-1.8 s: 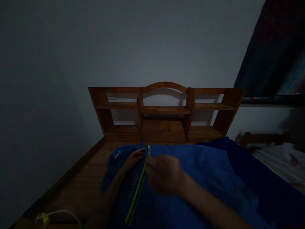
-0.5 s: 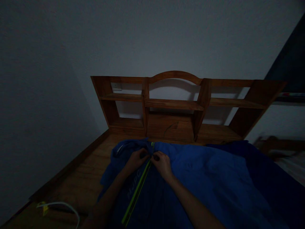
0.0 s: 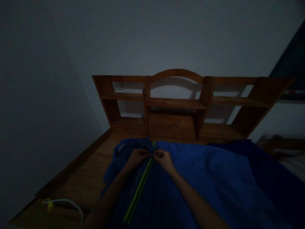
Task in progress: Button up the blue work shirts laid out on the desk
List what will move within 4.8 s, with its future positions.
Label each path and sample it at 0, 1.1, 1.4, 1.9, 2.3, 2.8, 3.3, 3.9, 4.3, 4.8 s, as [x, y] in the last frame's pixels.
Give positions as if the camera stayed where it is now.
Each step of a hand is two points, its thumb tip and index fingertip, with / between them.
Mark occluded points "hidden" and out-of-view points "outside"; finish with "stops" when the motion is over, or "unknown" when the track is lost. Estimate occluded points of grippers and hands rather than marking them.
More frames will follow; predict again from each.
blue work shirt with neon stripe: [184, 183] [184, 185] [184, 186] [184, 186] [184, 187] [184, 188] [184, 187] [182, 185] [180, 183] [179, 187]
left hand: [150, 154]/[151, 154] [150, 155]/[149, 158] [149, 154]/[150, 158] [149, 155]/[149, 155] [149, 155]/[149, 154] [150, 156]/[150, 153] [151, 155]/[149, 152] [166, 163]/[167, 160] [167, 159]/[171, 158] [168, 160]/[169, 158]
right hand: [154, 154]/[154, 154] [153, 155]/[153, 156] [153, 155]/[153, 156] [152, 158]/[153, 156] [153, 160]/[153, 159] [155, 159]/[154, 158] [156, 152]/[156, 152] [179, 154]/[177, 157] [175, 163]/[172, 161] [175, 160]/[173, 159]

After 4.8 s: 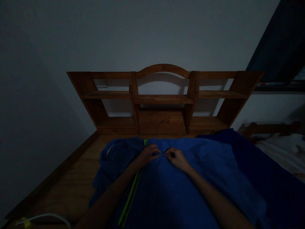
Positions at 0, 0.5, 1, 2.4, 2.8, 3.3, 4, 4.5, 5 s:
left hand: [161, 156]/[162, 154] [161, 156]/[163, 154] [160, 157]/[162, 156] [163, 153]/[162, 155] [160, 149]/[160, 151] [175, 161]/[175, 154] [181, 156]/[183, 156] stops
right hand: [167, 155]/[165, 155] [167, 156]/[165, 156] [167, 156]/[165, 156] [166, 154]/[166, 155] [185, 159]/[178, 150] [190, 159]/[184, 156] stops

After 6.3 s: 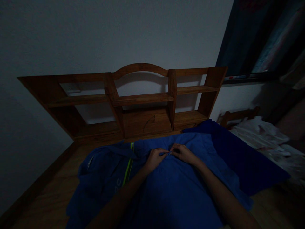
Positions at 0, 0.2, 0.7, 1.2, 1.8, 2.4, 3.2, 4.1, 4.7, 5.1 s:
left hand: [168, 154]/[170, 152] [167, 154]/[170, 152] [167, 154]/[170, 151] [167, 153]/[169, 151] [167, 151]/[169, 149] [168, 153]/[170, 152] [168, 154]/[172, 151] [163, 146]/[166, 146] [171, 155]/[176, 147] [176, 153]/[179, 152]
right hand: [172, 153]/[171, 153] [172, 154]/[171, 153] [174, 157]/[172, 155] [173, 156]/[172, 154] [173, 151]/[172, 151] [174, 152]/[171, 150] [174, 153]/[172, 153] [171, 152]/[172, 147] [186, 155]/[182, 149] [186, 157]/[180, 150]

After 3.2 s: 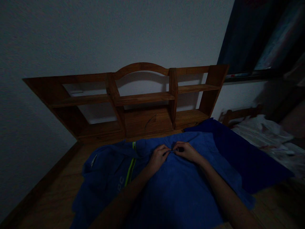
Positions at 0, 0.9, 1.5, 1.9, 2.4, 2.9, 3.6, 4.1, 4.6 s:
blue work shirt with neon stripe: [163, 179] [163, 179] [160, 179] [159, 177] [156, 176] stops
left hand: [170, 152]/[174, 150] [164, 145]/[167, 145] [173, 154]/[177, 146] [178, 152]/[181, 151] [177, 154]/[180, 151] stops
right hand: [176, 152]/[173, 151] [173, 150]/[174, 146] [187, 154]/[184, 148] [188, 155]/[182, 148] [186, 154]/[183, 152] [184, 156]/[181, 154] [185, 156]/[183, 154] stops

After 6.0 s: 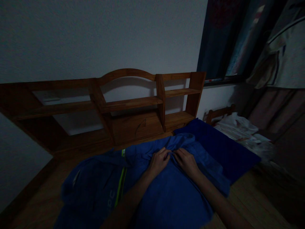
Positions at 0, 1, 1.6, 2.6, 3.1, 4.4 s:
left hand: [169, 155]/[172, 152] [174, 157]/[178, 150] [174, 157]/[177, 153] [173, 156]/[176, 153] [175, 159]/[178, 157] [170, 153]/[173, 151]
right hand: [175, 155]/[173, 155] [180, 156]/[177, 151] [178, 157]/[176, 153] [181, 156]/[178, 151] [181, 158]/[175, 153] [179, 157]/[176, 154]

